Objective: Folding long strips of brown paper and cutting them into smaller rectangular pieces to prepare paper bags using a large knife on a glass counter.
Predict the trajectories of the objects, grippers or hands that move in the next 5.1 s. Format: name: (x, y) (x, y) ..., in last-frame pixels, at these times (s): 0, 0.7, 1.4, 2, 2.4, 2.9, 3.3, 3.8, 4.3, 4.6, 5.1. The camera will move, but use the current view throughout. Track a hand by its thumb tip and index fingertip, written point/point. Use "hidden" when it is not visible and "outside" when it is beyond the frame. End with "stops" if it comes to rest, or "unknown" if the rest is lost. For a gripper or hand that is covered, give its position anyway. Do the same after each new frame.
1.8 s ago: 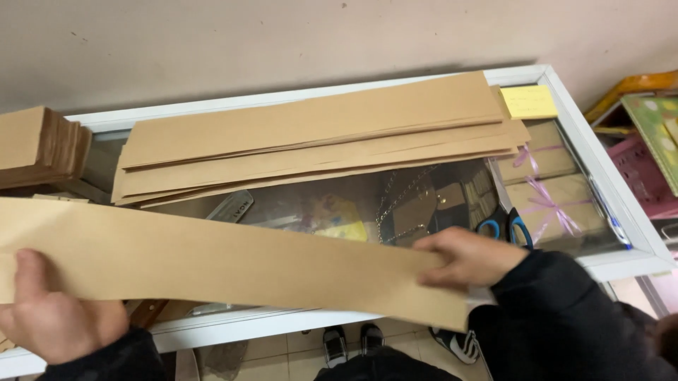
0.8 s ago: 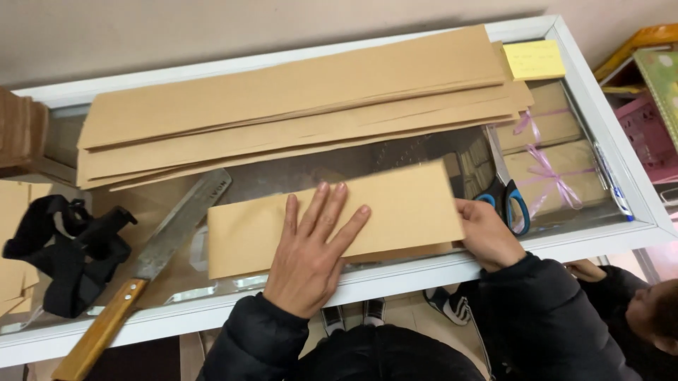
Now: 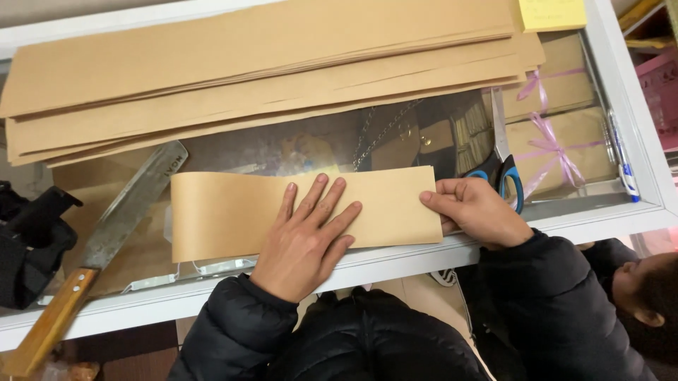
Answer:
brown paper strip: (307, 212) (308, 214) (325, 204) (339, 203) (340, 204) (339, 204) (338, 204) (384, 206) (364, 206) (410, 198) (371, 205)
blue and black scissors: (502, 161) (502, 161) (502, 161) (502, 161) (502, 161) (502, 161) (502, 161) (502, 161) (502, 161) (518, 142) (515, 138)
left hand: (352, 238)/(360, 204) (358, 239)/(362, 206) (321, 235)/(316, 193) (296, 241)/(283, 202) (297, 242)/(286, 205) (297, 242)/(285, 204) (297, 243)/(284, 205) (276, 241)/(272, 203) (256, 252)/(255, 211) (300, 240)/(297, 203) (256, 249)/(257, 214)
right hand: (421, 195)/(419, 210) (426, 196)/(426, 212) (442, 185)/(449, 202) (457, 182)/(465, 201) (456, 181)/(474, 200) (456, 181)/(476, 200) (457, 181)/(465, 199) (502, 184)/(511, 208) (480, 179)/(486, 199) (531, 177)/(526, 189) (483, 177)/(494, 200)

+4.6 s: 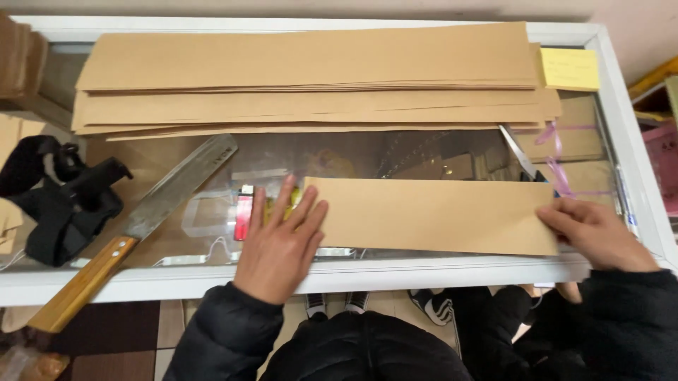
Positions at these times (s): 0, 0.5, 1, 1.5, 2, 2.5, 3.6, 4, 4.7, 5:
brown paper strip: (429, 215) (393, 215) (384, 215) (377, 211) (382, 208) (383, 208) (384, 211) stops
red lighter: (244, 214) (244, 214) (244, 214) (244, 214) (244, 214) (244, 214) (244, 214) (244, 214) (244, 214) (224, 194)
left hand: (325, 237)/(327, 203) (284, 238)/(289, 206) (280, 236)/(286, 203) (277, 233)/(285, 199) (283, 232)/(283, 198) (288, 235)/(290, 212) (282, 236)/(285, 205) (286, 239)/(286, 207) (283, 235)/(286, 207) (235, 205)/(212, 180)
right hand: (541, 212)/(535, 223) (497, 207)/(505, 229) (432, 177)/(463, 144) (270, 233)/(277, 202) (281, 235)/(286, 203) (487, 242)/(511, 239) (503, 231)/(519, 224) (506, 230)/(511, 216) (286, 233)/(286, 202) (278, 239)/(280, 214)

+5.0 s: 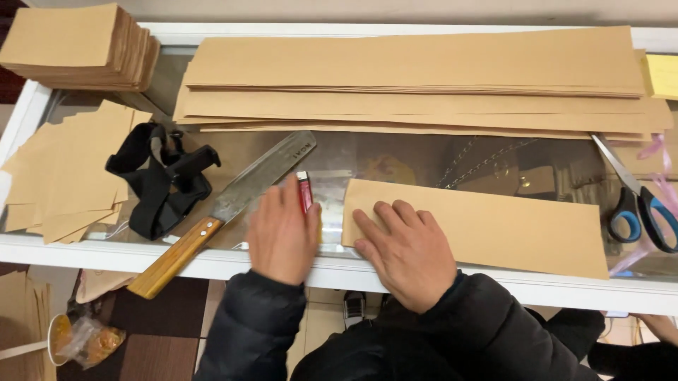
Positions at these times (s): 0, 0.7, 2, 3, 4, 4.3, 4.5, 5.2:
brown paper strip: (471, 228) (476, 229) (472, 232) (472, 229) (472, 232) (446, 242) (407, 253) (445, 282)
red lighter: (305, 194) (346, 194) (336, 238) (351, 194) (310, 238) (315, 261) stops
left hand: (315, 205)/(296, 179) (343, 205)/(348, 192) (328, 246)/(335, 232) (342, 204)/(343, 178) (322, 227)/(316, 192) (343, 221)/(334, 186) (323, 213)/(325, 217) (370, 235)/(372, 237)
right hand: (357, 242)/(359, 218) (356, 241)/(356, 216) (367, 238)/(358, 216) (371, 241)/(366, 214) (418, 214)/(430, 194) (422, 227)/(431, 222) (429, 249)/(440, 237) (457, 300)/(437, 284)

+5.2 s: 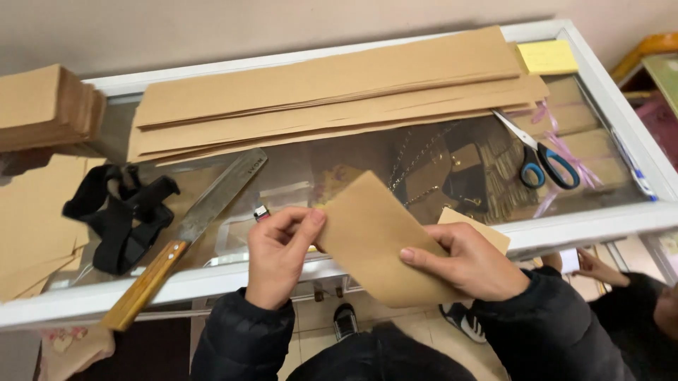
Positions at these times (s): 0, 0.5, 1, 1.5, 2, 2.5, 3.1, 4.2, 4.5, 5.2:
brown paper strip: (392, 243) (412, 288) (455, 248) (448, 230) (451, 230) (451, 232) (448, 233) (428, 243) (441, 243) (438, 248)
large knife with wooden handle: (193, 229) (193, 229) (191, 223) (264, 249) (271, 249) (269, 251) (275, 248) (331, 243) (300, 254) (307, 253)
left hand: (320, 216)/(324, 220) (282, 237)/(276, 225) (185, 251)/(160, 228) (255, 295)/(228, 255) (260, 287)/(235, 255) (259, 288)/(233, 255) (262, 283)/(236, 251) (321, 276)/(296, 243) (290, 286)/(266, 252) (299, 285)/(276, 247)
right hand: (403, 254)/(389, 250) (429, 311)/(410, 304) (464, 253)/(446, 259) (460, 239)/(441, 244) (463, 239)/(441, 240) (464, 239)/(445, 242) (459, 241)/(443, 240) (441, 260)/(428, 263) (454, 258)/(441, 263) (457, 267)/(443, 269)

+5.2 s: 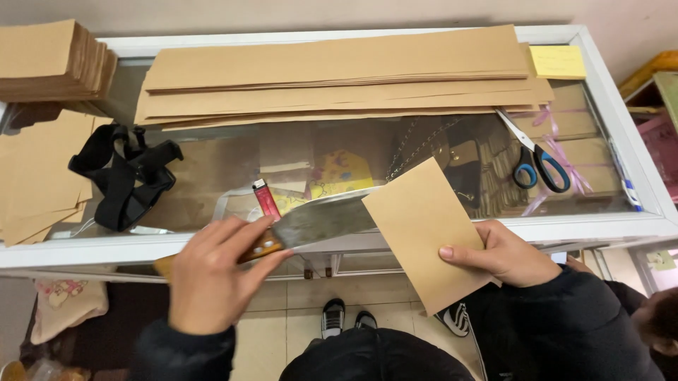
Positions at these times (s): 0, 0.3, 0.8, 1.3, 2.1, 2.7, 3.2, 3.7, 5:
brown paper strip: (428, 235) (414, 241) (418, 241) (394, 251) (388, 258) (398, 264) (418, 214) (420, 173) (325, 170)
cut brown paper piece: hidden hidden hidden hidden hidden hidden hidden (409, 191) (418, 145)
large knife with wooden handle: (302, 226) (322, 230) (301, 225) (334, 224) (334, 227) (258, 211) (175, 197) (180, 191) (178, 186)
left hand: (291, 255)/(273, 218) (310, 258)/(290, 223) (289, 258)/(269, 217) (323, 251)/(305, 215) (322, 256)/(304, 218) (248, 248)/(225, 213) (182, 214)/(155, 208) (197, 206)/(159, 189) (255, 174)/(258, 180)
right hand: (443, 254)/(430, 256) (429, 258)/(415, 257) (434, 260)/(422, 260) (412, 269)/(396, 265) (407, 278)/(393, 273) (416, 283)/(404, 282) (432, 210)/(433, 223) (412, 157)/(424, 150) (437, 195)/(443, 200)

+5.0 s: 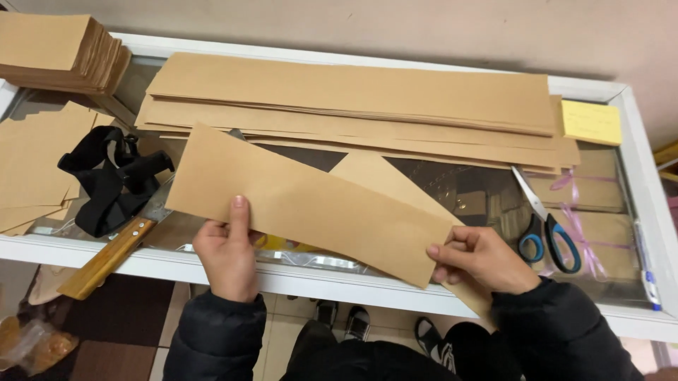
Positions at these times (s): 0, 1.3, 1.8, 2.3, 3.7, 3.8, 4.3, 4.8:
brown paper strip: (312, 206) (340, 229) (339, 230) (340, 231) (335, 223) stops
red lighter: (233, 223) (233, 223) (233, 223) (233, 223) (244, 200) (254, 197) (276, 189) (278, 186)
left hand: (238, 201)/(243, 205) (326, 244)/(317, 203) (298, 237)/(297, 200) (298, 236)/(297, 200) (254, 213)/(248, 198) (262, 209)/(259, 189) (277, 204)/(279, 186) (279, 201)/(278, 182)
right hand: (428, 253)/(434, 258) (385, 231)/(397, 246) (389, 232)/(400, 244) (390, 232)/(400, 244) (290, 244)/(295, 223) stops

